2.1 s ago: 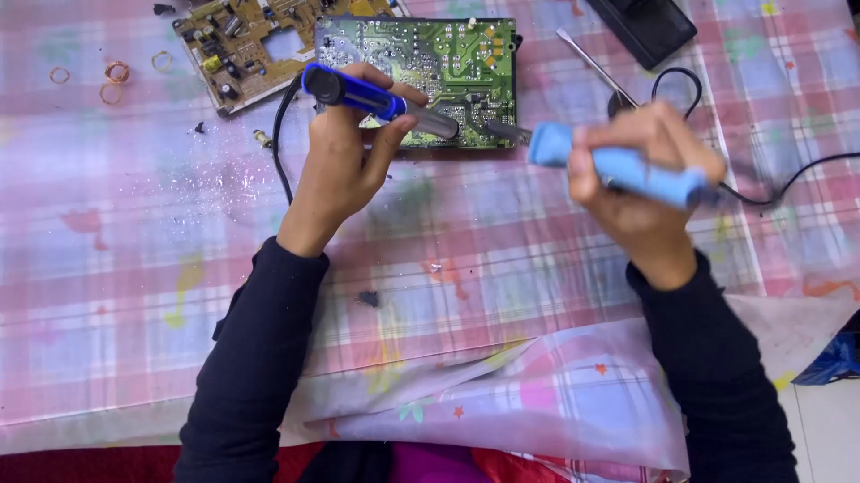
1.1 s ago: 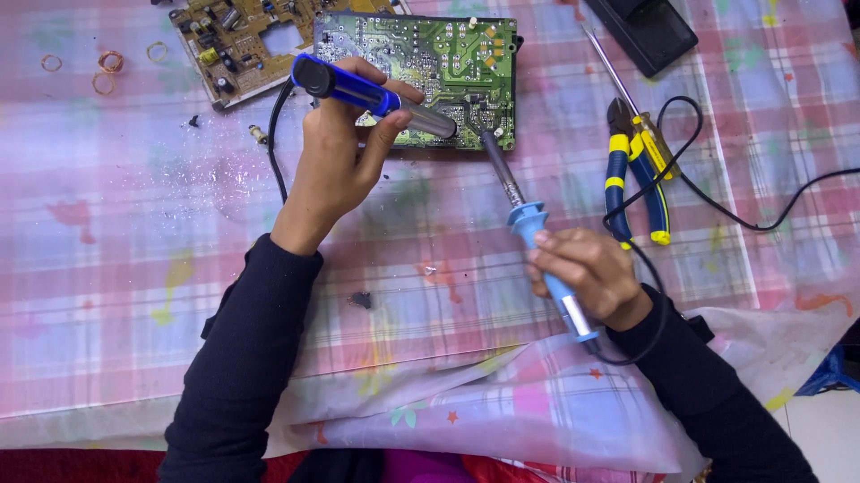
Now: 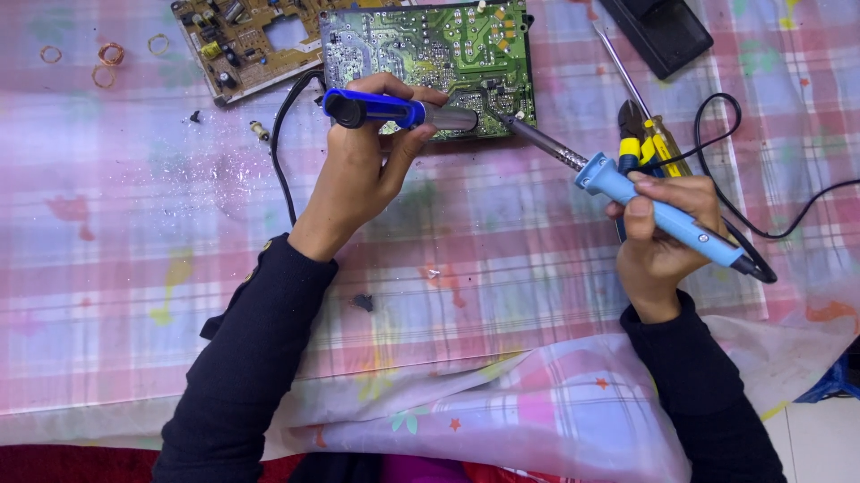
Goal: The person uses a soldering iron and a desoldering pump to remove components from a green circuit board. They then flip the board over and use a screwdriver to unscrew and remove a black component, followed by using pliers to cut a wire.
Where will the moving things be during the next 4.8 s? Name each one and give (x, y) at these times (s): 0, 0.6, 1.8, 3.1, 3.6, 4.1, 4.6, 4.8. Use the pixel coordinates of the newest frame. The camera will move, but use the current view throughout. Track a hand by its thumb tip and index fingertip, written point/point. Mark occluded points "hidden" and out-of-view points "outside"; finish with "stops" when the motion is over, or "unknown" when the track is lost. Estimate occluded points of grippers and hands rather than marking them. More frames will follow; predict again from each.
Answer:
light blue soldering iron: (622, 190) (623, 190) (653, 37) (668, 59) (663, 59) (611, 13) (596, 18) (611, 26)
blue desoldering pump: (400, 111) (401, 111) (406, 113) (409, 112) (410, 115) (424, 131) stops
left hand: (424, 127)/(410, 96) (426, 127)/(412, 96) (430, 127)/(411, 100) (430, 128)/(414, 98) (434, 129)/(415, 96) (449, 149)/(430, 120) stops
right hand: (639, 200)/(647, 191) (640, 200)/(650, 190) (622, 27)/(634, 26) (696, 12)/(691, 41) (689, 13)/(687, 43) outside outside/(659, 8) outside

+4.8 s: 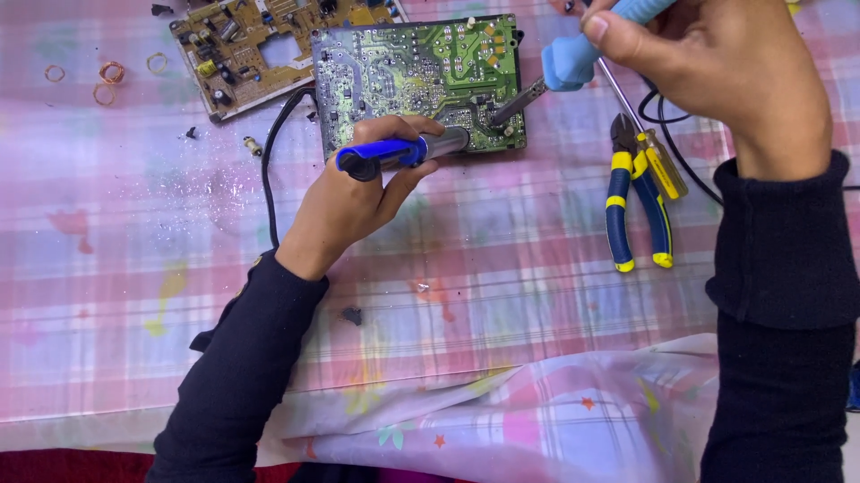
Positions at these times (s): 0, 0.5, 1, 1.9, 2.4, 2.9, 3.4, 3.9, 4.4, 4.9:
light blue soldering iron: (589, 46) (613, 172) (586, 219) (542, 252) (599, 218) (599, 218) (604, 216) (616, 182) (618, 183) (626, 105)
right hand: (589, 20)/(602, 18) (593, 162)/(611, 155) (588, 222)/(600, 217) (525, 287)/(530, 262) (598, 224)/(613, 218) (597, 221)/(613, 217) (607, 216)/(618, 211) (628, 168)/(631, 169) (632, 174)/(641, 169) (619, 66)/(634, 91)

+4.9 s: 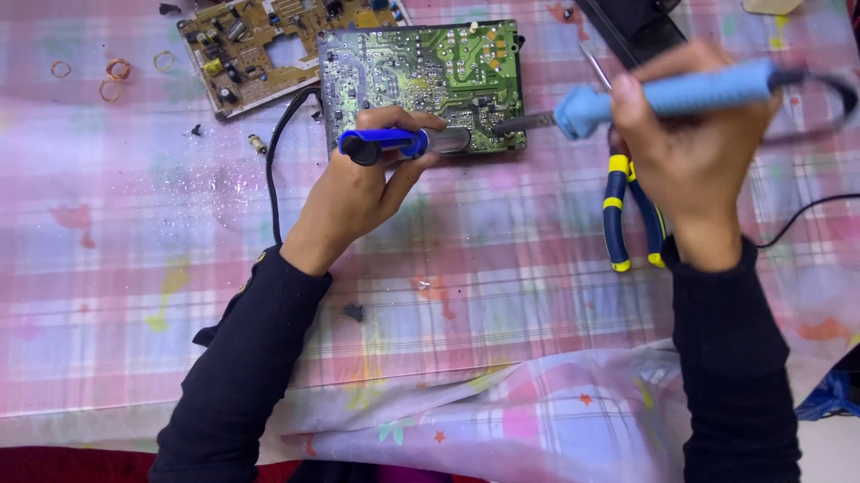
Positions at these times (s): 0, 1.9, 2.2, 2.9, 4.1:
light blue soldering iron: (625, 105) (538, 40) (542, 53) hidden (588, 38)
blue desoldering pump: (404, 142) (411, 149) (363, 131) (288, 117) (388, 131)
left hand: (430, 158)/(414, 128) (435, 167)/(419, 136) (394, 131)/(372, 111) (265, 125)/(317, 137) (413, 139)/(387, 119)
right hand: (619, 67)/(633, 92) (536, 1)/(588, 50) (538, 29)/(588, 48) unknown

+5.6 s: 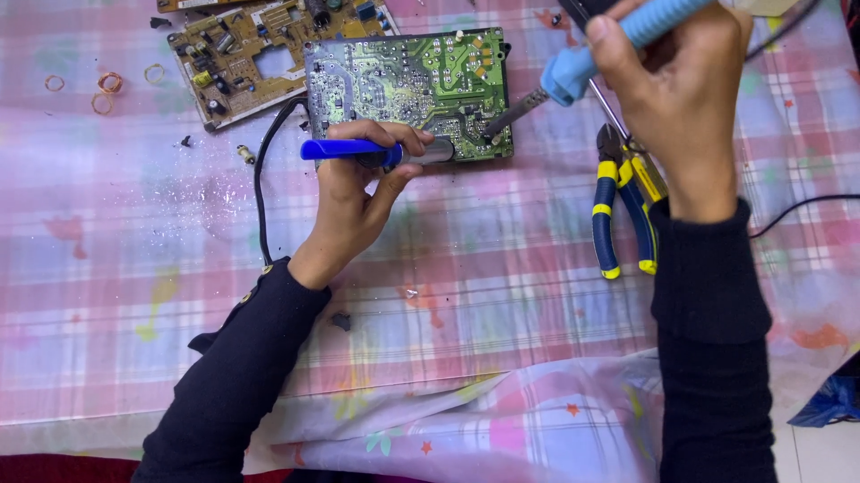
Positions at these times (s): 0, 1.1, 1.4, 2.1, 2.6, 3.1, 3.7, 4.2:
light blue soldering iron: (594, 56) (550, 55) (544, 202) (522, 254) (526, 249) (562, 224) (596, 136) (587, 129)
left hand: (414, 164)/(385, 145) (403, 155)/(380, 139) (399, 152)/(375, 138) (399, 148)/(376, 134) (404, 148)/(380, 136) (406, 152)/(379, 139) (403, 158)/(376, 143) (402, 159)/(374, 142)
right hand: (596, 17)/(604, 39) (544, 39)/(556, 34) (526, 197)/(536, 186) (509, 269)/(510, 263) (516, 262)/(516, 257) (551, 242)/(562, 226) (590, 102)/(595, 129) (578, 96)/(588, 125)

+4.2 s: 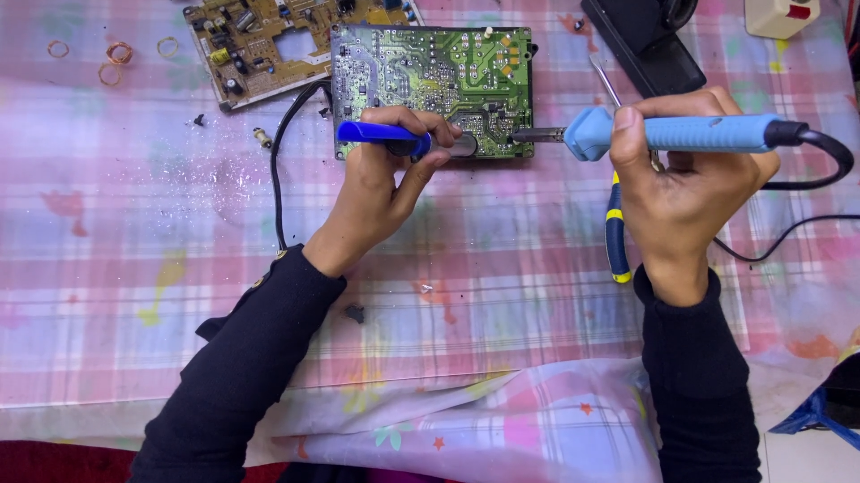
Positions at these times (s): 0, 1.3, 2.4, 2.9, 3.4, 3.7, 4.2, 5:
light blue soldering iron: (632, 134) (607, 97) (527, 272) (521, 268) (527, 265) (673, 193) (674, 96) (670, 110)
blue desoldering pump: (408, 140) (415, 141) (404, 136) (403, 140) (404, 140) (401, 138) (405, 137) (312, 75)
left hand: (443, 153)/(419, 133) (440, 149)/(420, 133) (428, 142)/(410, 126) (431, 145)/(412, 127) (432, 146)/(414, 129) (433, 145)/(413, 124) (435, 149)/(416, 130) (357, 80)/(326, 64)
right hand: (627, 100)/(631, 130) (580, 74)/(588, 94) (518, 288)/(511, 287) (509, 278)/(505, 281) (511, 282)/(515, 275) (683, 182)/(678, 180) (717, 64)/(691, 88) (704, 80)/(683, 100)

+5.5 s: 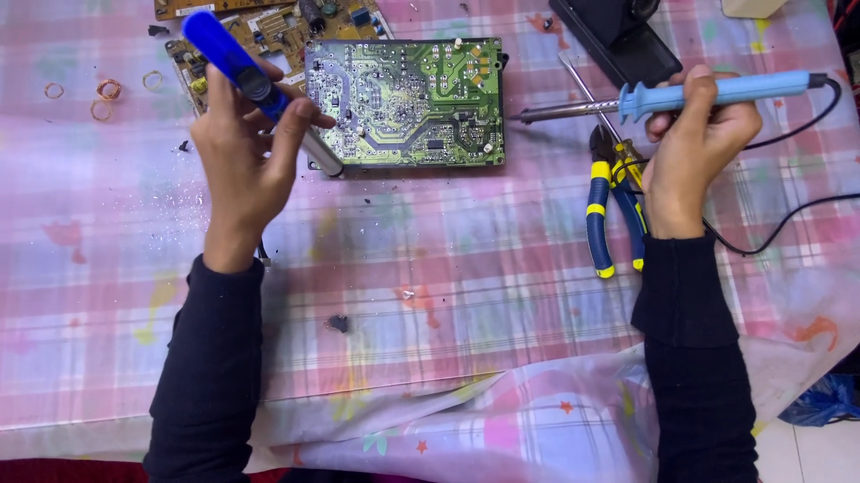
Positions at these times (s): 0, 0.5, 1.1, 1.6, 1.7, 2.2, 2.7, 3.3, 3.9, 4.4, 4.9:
light blue soldering iron: (656, 99) (651, 116) (609, 65) (631, 111) (622, 112) (613, 150) (548, 168) (542, 168) (542, 196) (519, 263) (504, 285)
blue desoldering pump: (266, 94) (302, 101) (258, 99) (308, 97) (281, 89) (291, 118) (289, 119) (290, 118) (288, 120) (266, 118) (268, 116)
green circuit board: (406, 103) (411, 108) (407, 123) (436, 125) (429, 121) stops
brown circuit board with cutout: (271, 54) (271, 54) (271, 54) (325, 34) (299, 62) stops
left hand: (307, 93)/(274, 76) (334, 104)/(308, 85) (297, 110)/(268, 71) (341, 98)/(314, 84) (319, 85)/(289, 71) (319, 127)/(302, 104) (321, 131)/(302, 106) (325, 130)/(306, 107) (320, 126)/(301, 104) (280, 109)/(266, 91) (287, 110)/(269, 92)
right hand: (702, 71)/(684, 92) (682, 81)/(676, 113) (640, 38)/(627, 55) (658, 79)/(646, 103) (646, 83)/(630, 100) (654, 123)/(639, 146) (570, 148)/(560, 162) (566, 146)/(560, 162) (561, 187)/(557, 189) (523, 284)/(518, 272) (511, 308)/(503, 294)

